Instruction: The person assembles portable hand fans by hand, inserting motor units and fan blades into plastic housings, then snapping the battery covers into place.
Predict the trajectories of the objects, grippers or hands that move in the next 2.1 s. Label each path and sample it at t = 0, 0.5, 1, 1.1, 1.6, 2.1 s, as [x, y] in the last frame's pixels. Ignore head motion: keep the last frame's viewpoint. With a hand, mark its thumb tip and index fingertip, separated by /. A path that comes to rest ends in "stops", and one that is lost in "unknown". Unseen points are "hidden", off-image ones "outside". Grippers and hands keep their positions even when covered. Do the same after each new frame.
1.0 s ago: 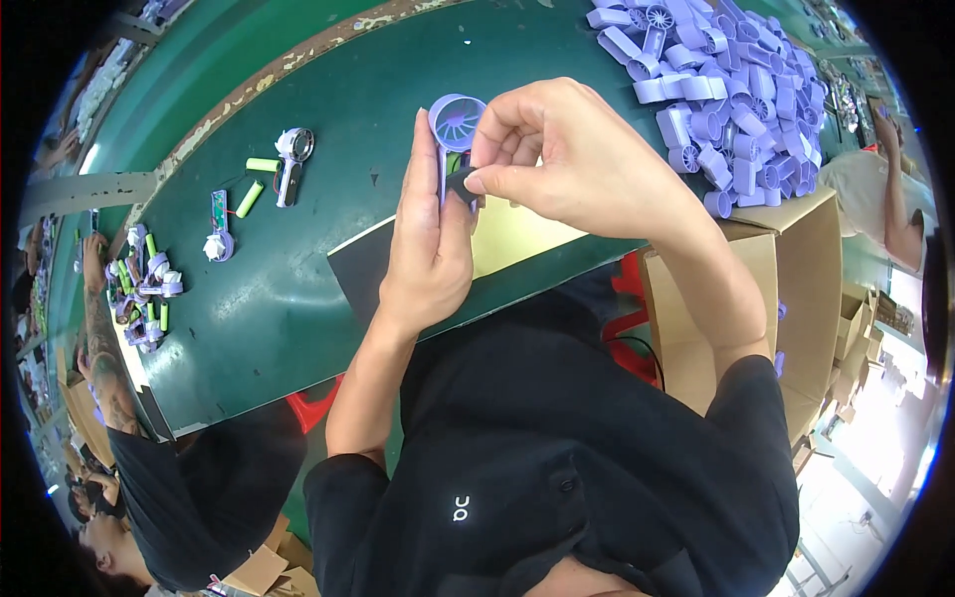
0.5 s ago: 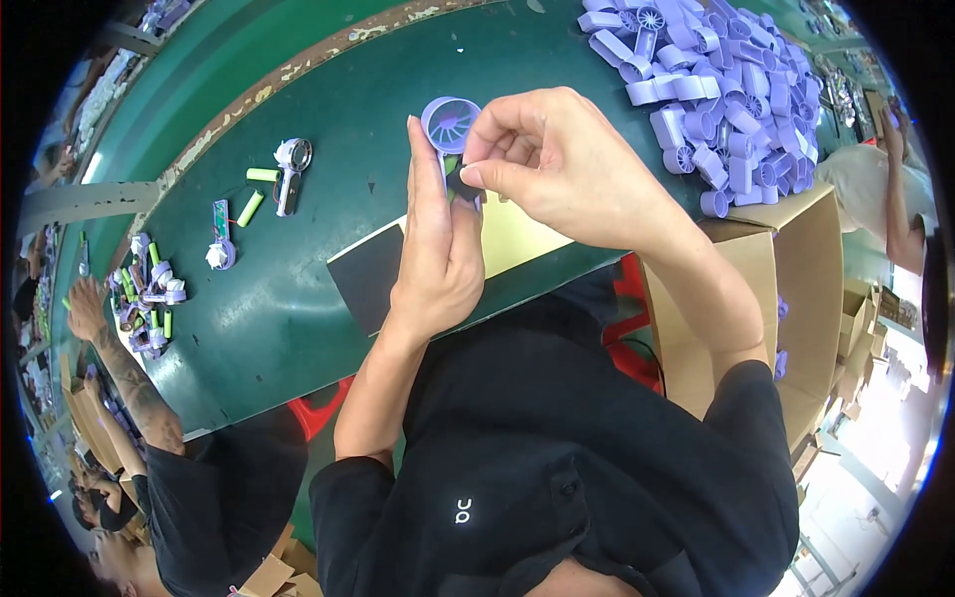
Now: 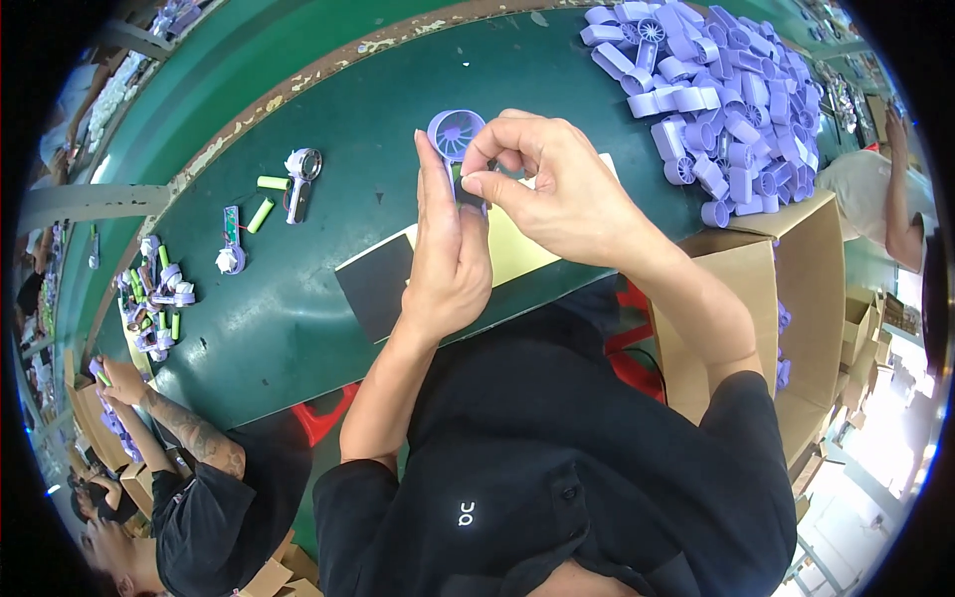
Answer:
fan motor unit with circuit board: hidden hidden [485, 144] [491, 141] [504, 153] [503, 172]
left hand: [473, 206]/[424, 139] [473, 195]/[414, 134] [459, 186]/[429, 133] [463, 188]/[435, 132] [470, 220]/[442, 132] [473, 193]/[431, 127]
right hand: [482, 179]/[487, 177] [466, 182]/[468, 177] [460, 181]/[462, 176] [464, 178]/[467, 168] [493, 194]/[504, 121] [478, 181]/[471, 144]

